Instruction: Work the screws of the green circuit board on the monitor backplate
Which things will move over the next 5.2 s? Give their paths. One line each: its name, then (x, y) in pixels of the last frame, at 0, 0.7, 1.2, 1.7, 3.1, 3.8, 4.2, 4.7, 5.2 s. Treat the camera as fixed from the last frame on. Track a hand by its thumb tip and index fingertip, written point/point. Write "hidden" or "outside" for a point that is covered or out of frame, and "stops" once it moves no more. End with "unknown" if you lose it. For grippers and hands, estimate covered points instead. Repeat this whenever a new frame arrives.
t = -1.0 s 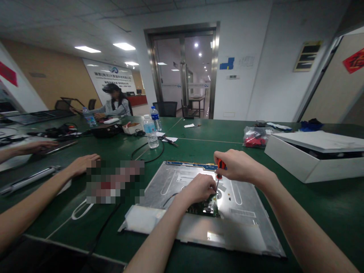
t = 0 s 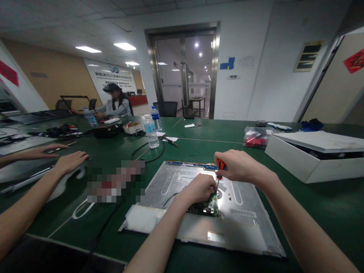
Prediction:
orange and black screwdriver: (220, 173) (220, 173) (220, 173) (220, 173) (239, 159) (238, 182) (238, 180) (236, 186) (234, 191)
left hand: (211, 190)/(217, 195) (211, 191)/(217, 195) (211, 190)/(217, 195) (212, 191)/(216, 194) (219, 200)/(222, 202) (213, 210)/(217, 217) (213, 214)/(219, 216) (206, 231)/(214, 221) (207, 233)/(217, 218)
right hand: (219, 173)/(219, 166) (218, 173)/(220, 166) (219, 171)/(219, 165) (219, 171)/(221, 165) (235, 160)/(241, 152) (238, 174)/(244, 174) (239, 173)/(246, 173) (235, 175)/(239, 177) (233, 179)/(238, 183)

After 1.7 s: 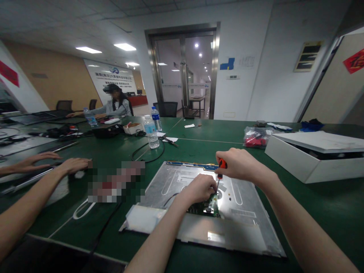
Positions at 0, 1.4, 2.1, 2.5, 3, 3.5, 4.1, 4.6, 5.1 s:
orange and black screwdriver: (220, 173) (240, 160) (239, 182) (239, 180) (236, 186) (234, 191) (233, 193) (233, 195) (227, 194)
left hand: (212, 191)/(217, 194) (219, 201)/(222, 202) (214, 210)/(217, 217) (214, 214)/(220, 216) (206, 231)/(214, 221) (208, 233)/(218, 218) stops
right hand: (219, 171)/(221, 165) (235, 160)/(241, 152) (239, 175)/(244, 175) (239, 173)/(247, 173) (236, 175)/(239, 178) (233, 179)/(238, 183) (232, 181)/(236, 184) (230, 184)/(235, 186) (222, 188)/(225, 181)

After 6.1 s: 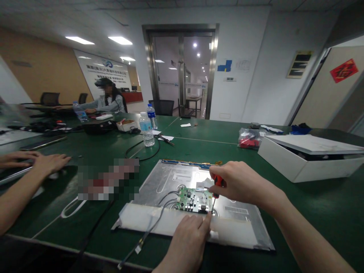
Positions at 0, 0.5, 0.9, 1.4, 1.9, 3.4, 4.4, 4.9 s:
right hand: (212, 188)/(216, 183) (215, 188)/(218, 184) (219, 191)/(215, 186) (222, 195)/(215, 187) (217, 193)/(218, 187) (216, 190)/(217, 185) (221, 191)/(215, 185) (220, 193)/(216, 188)

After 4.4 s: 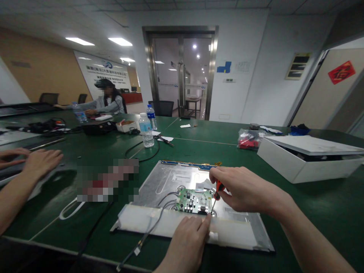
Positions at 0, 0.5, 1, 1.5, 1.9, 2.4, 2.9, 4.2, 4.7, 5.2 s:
right hand: (221, 192)/(215, 186) (220, 193)/(216, 188) (217, 200)/(213, 192) (216, 197)/(215, 185) (214, 189)/(219, 185) stops

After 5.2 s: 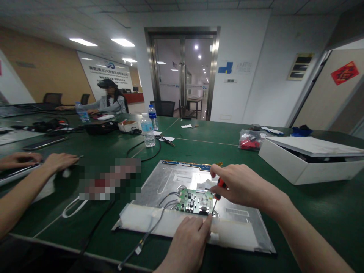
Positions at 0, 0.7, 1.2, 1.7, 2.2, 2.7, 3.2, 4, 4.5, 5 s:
right hand: (213, 188)/(214, 180) (216, 192)/(213, 183) (216, 188)/(214, 181) (219, 191)/(213, 184) (218, 196)/(214, 186) (216, 195)/(214, 185) (211, 191)/(217, 186) (219, 195)/(216, 190) (213, 193)/(218, 188) (215, 191)/(216, 188)

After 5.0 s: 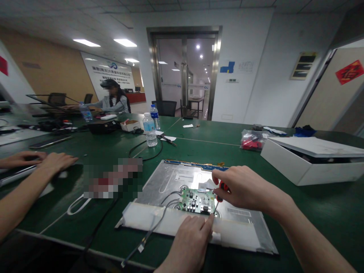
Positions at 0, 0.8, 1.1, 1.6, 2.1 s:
right hand: (217, 190)/(218, 187) (220, 188)/(216, 184) (218, 194)/(217, 184) (220, 190)/(217, 181) (209, 186)/(221, 186)

